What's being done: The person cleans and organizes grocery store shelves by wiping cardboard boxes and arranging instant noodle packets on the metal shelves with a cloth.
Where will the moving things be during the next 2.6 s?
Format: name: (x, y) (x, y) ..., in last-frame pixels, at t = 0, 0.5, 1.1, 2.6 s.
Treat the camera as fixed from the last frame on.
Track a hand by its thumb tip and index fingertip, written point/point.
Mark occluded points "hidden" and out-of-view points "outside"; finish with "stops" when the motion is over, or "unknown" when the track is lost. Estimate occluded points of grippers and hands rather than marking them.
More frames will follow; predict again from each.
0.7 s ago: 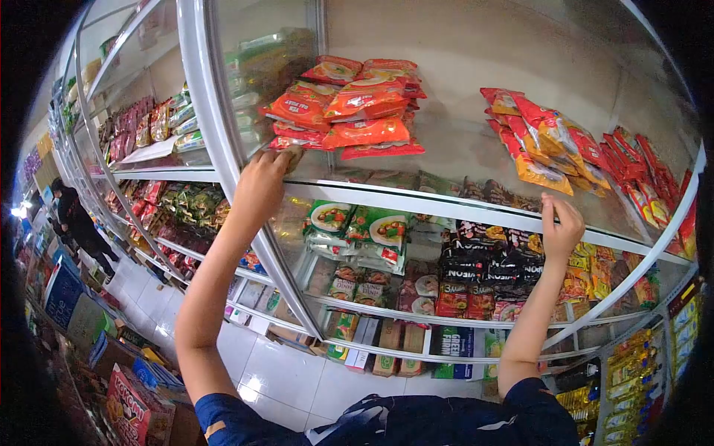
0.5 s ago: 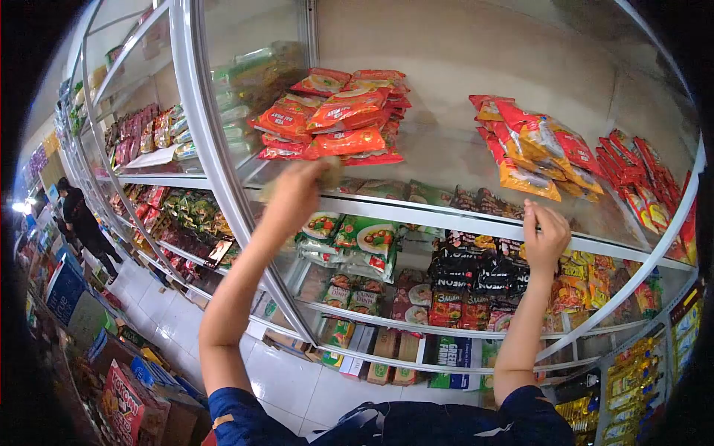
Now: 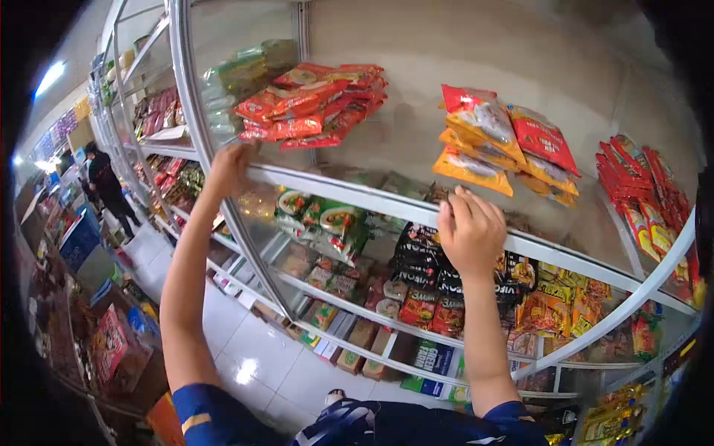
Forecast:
olive green cleaning cloth: (252, 147) (293, 150) (239, 136) (369, 139)
left hand: (250, 157)/(254, 148) (289, 158)/(289, 150) (238, 142)/(235, 142) (348, 173)/(338, 169)
right hand: (447, 204)/(457, 201) (446, 210)/(458, 203) (445, 206)/(454, 199) (377, 143)/(387, 136)

